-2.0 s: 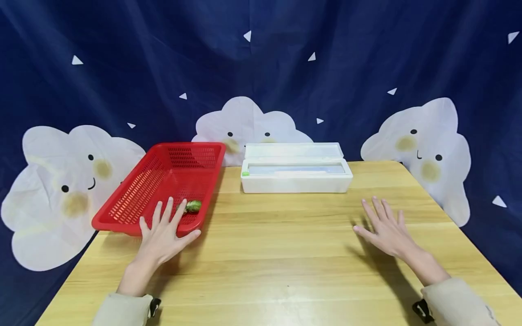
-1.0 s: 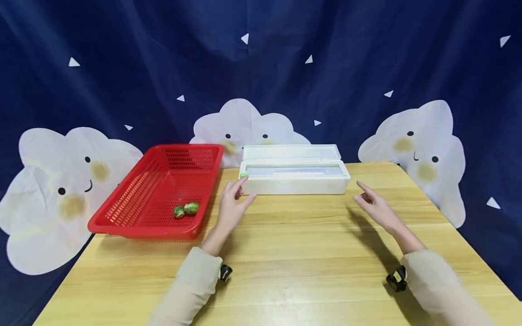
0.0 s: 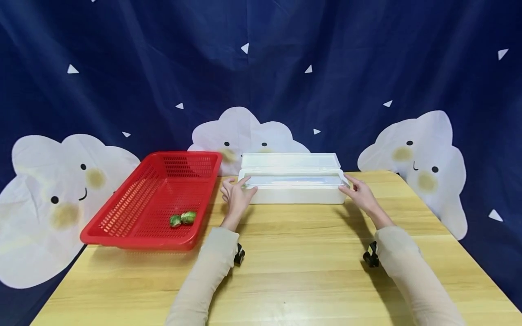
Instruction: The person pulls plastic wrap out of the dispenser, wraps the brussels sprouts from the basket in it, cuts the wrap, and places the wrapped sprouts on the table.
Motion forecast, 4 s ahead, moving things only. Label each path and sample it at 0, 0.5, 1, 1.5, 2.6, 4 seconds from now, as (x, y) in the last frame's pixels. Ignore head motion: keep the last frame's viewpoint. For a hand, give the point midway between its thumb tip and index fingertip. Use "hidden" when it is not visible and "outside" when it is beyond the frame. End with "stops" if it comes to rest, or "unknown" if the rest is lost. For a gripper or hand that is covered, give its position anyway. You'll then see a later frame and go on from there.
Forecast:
left hand: (252, 182) (252, 181) (253, 183) (252, 179) (250, 169) (250, 169)
right hand: (342, 180) (337, 181) (335, 180) (330, 179) stops

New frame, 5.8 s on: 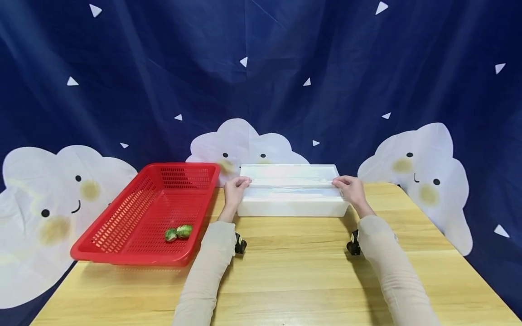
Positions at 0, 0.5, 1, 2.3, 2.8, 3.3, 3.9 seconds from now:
clear plastic wrap sheet: (291, 184) (292, 180) (293, 174) (293, 160) (295, 158) (297, 154) (298, 151)
left hand: (248, 180) (247, 175) (246, 167) (241, 144) (239, 134) (238, 127) (237, 122)
right hand: (333, 181) (335, 174) (338, 165) (347, 139) (352, 132) (358, 124) (366, 118)

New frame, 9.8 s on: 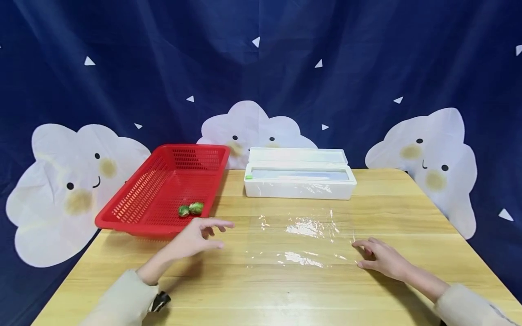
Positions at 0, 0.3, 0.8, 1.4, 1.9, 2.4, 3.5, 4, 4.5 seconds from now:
small green brussels sprout: (184, 211) (184, 211) (184, 211) (183, 210) (178, 212) (176, 214) (205, 185) (244, 206) (283, 235)
left hand: (227, 235) (197, 211) (181, 204) (183, 209) (181, 211) (178, 216) (205, 184) (246, 206) (289, 239)

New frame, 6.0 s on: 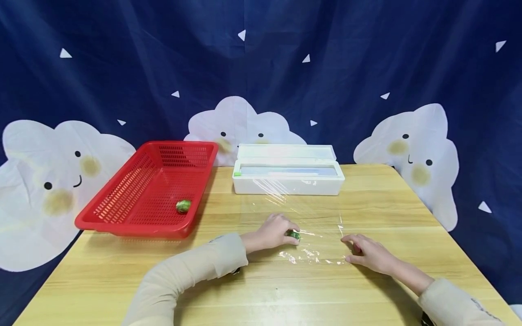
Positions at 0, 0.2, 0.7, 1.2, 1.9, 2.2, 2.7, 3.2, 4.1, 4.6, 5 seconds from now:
left hand: (299, 239) (298, 240) (267, 245) (242, 262) (241, 259) (241, 251) (239, 235) (237, 234) (241, 232) (240, 236) (235, 232)
right hand: (343, 250) (343, 250) (344, 247) (348, 252) (345, 256) (344, 248) (344, 241) (341, 239) (346, 244) (349, 246) (351, 247)

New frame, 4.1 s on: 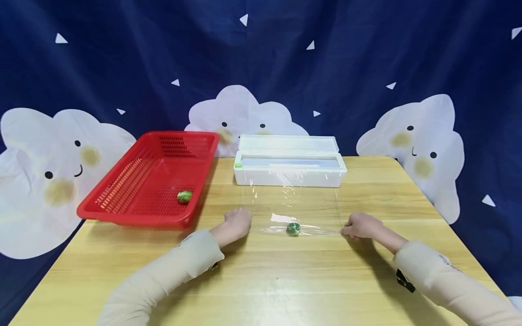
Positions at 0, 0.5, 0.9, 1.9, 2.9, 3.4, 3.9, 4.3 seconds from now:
clear plastic wrap sheet: (292, 211) (292, 211) (291, 211) (291, 207) (290, 202) (290, 201) stops
small green brussels sprout: (293, 229) (293, 229) (293, 229) (292, 230) (290, 220) (290, 216) (290, 215) (289, 211)
left hand: (242, 224) (241, 228) (236, 224) (288, 233) (287, 222) (287, 213) stops
right hand: (347, 237) (350, 238) (352, 240) (295, 231) (290, 225) (289, 222) (290, 212) (291, 211)

